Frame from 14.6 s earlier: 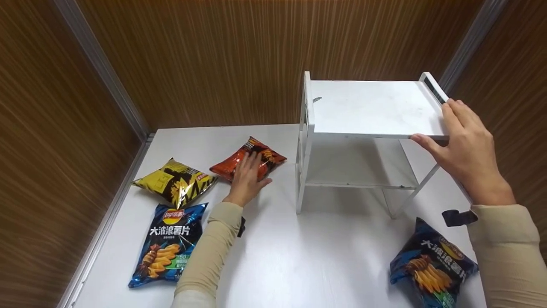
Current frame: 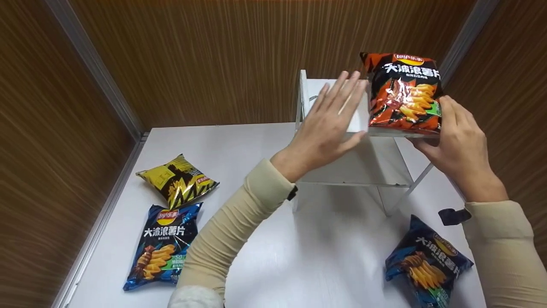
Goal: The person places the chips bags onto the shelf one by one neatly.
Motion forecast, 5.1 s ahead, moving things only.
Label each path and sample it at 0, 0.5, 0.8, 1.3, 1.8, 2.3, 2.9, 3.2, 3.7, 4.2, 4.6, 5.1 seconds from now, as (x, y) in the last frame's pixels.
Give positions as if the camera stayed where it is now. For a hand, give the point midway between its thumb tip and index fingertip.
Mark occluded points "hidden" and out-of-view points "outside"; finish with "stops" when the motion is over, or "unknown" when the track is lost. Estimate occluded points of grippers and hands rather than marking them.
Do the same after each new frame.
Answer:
blue chips bag: (162, 246) (162, 246) (162, 246) (162, 246) (162, 246) (162, 246) (170, 247) (190, 245) (214, 238) (217, 235) (223, 232) (222, 232)

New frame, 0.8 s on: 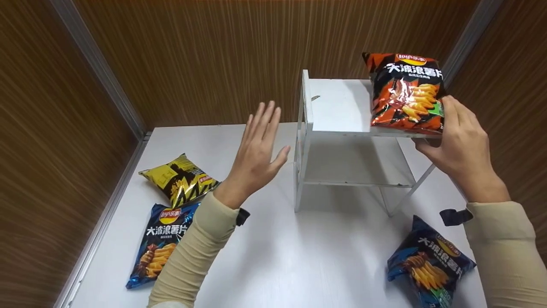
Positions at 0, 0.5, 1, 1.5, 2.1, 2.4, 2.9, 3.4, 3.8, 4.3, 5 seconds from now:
blue chips bag: (163, 245) (163, 245) (163, 245) (163, 245) (173, 245) (193, 243) (216, 237) (219, 234) (225, 231) stops
left hand: (289, 126) (250, 155) (223, 179) (209, 213) (218, 224) (225, 220) (224, 222) (237, 238) (240, 246) (241, 242) (236, 240)

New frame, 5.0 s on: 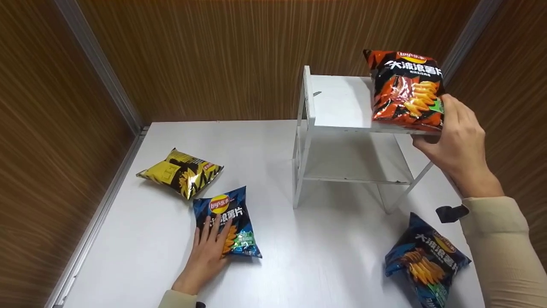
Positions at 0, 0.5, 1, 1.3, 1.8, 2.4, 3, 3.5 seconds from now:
blue chips bag: (225, 225) (230, 221) (232, 214) (235, 207) (238, 189) (245, 156) (259, 115) (277, 88)
left hand: (235, 235) (236, 229) (234, 222) (234, 214) (231, 195) (240, 158) (254, 120) (274, 95)

